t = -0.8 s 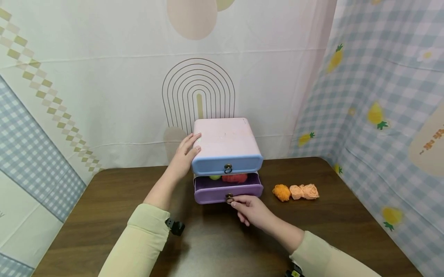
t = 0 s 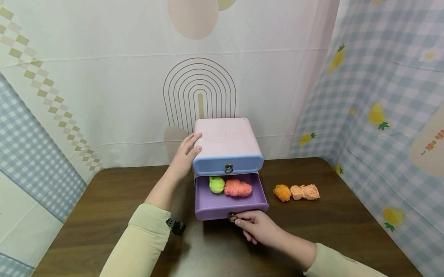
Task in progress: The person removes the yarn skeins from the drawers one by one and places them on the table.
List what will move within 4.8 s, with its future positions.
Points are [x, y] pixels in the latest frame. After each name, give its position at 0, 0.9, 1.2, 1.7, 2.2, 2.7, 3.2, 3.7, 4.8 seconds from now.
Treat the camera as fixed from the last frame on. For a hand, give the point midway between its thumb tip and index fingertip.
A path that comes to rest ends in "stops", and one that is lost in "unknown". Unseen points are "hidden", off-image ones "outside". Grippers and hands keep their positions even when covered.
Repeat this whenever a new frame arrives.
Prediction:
right hand: [234, 221] [236, 228] [237, 230] [234, 230] [232, 229] [233, 231] [237, 234] [242, 234] [247, 202]

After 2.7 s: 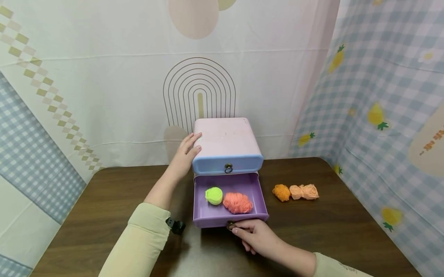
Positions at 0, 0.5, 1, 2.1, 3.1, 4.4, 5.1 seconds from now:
coral pink yarn skein: [237, 203] [237, 203] [237, 203] [237, 203] [237, 203] [236, 203] [239, 188]
right hand: [232, 231] [236, 233] [241, 233] [246, 202] [238, 198] [236, 203] [243, 188]

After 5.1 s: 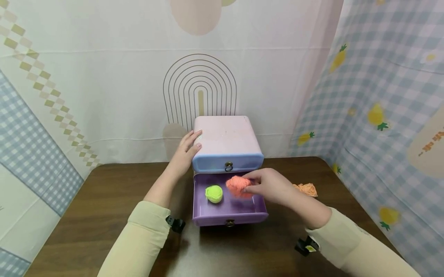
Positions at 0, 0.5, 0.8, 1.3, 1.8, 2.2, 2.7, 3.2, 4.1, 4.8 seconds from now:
coral pink yarn skein: [240, 187] [256, 180] [274, 183] [288, 201] [292, 207] stops
right hand: [243, 186] [260, 180] [276, 182] [293, 203] [291, 207] [290, 203] [290, 198] [288, 190] [265, 189] [229, 195]

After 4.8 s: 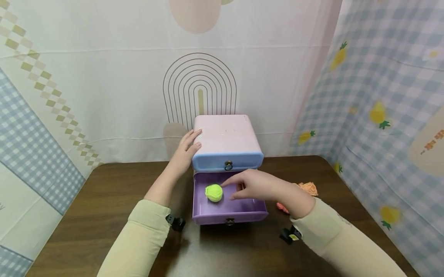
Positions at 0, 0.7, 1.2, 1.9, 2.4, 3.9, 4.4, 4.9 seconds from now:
neon green yarn skein: [214, 193] [214, 193] [211, 195] [206, 198] [207, 198] [240, 182] [269, 182] [299, 192]
right hand: [228, 194] [219, 191] [213, 195] [210, 200] [209, 199] [242, 184] [270, 185] [300, 193]

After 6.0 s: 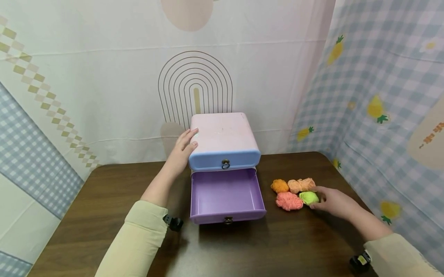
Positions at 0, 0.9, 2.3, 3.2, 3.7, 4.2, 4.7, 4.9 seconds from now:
right hand: [310, 198] [301, 197] [259, 225] [240, 233] [235, 232] [230, 230] stops

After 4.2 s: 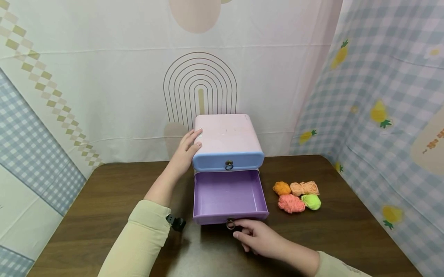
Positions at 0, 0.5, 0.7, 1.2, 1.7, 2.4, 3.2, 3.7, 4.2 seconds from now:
purple plastic drawer with ring pull: [230, 199] [230, 199] [229, 199] [230, 198] [230, 196] [228, 185] [226, 177] stops
right hand: [232, 231] [230, 228] [230, 228] [231, 226] [231, 220] [229, 196] [228, 185] [231, 193] [234, 196]

